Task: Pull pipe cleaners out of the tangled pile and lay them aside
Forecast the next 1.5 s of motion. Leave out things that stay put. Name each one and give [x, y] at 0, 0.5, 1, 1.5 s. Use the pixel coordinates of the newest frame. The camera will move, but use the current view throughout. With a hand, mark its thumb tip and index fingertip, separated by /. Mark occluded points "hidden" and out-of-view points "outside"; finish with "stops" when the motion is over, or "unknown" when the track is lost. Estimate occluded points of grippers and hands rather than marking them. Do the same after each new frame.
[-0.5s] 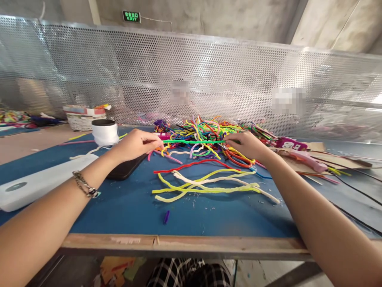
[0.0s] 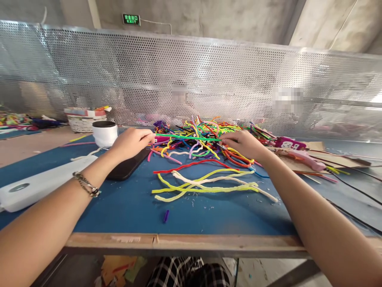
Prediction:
green pipe cleaner: [187, 138] [191, 151] [193, 141] [194, 145]
left hand: [154, 136]/[152, 145] [164, 145]/[165, 147] [167, 147]/[165, 156] [162, 138]/[160, 154]

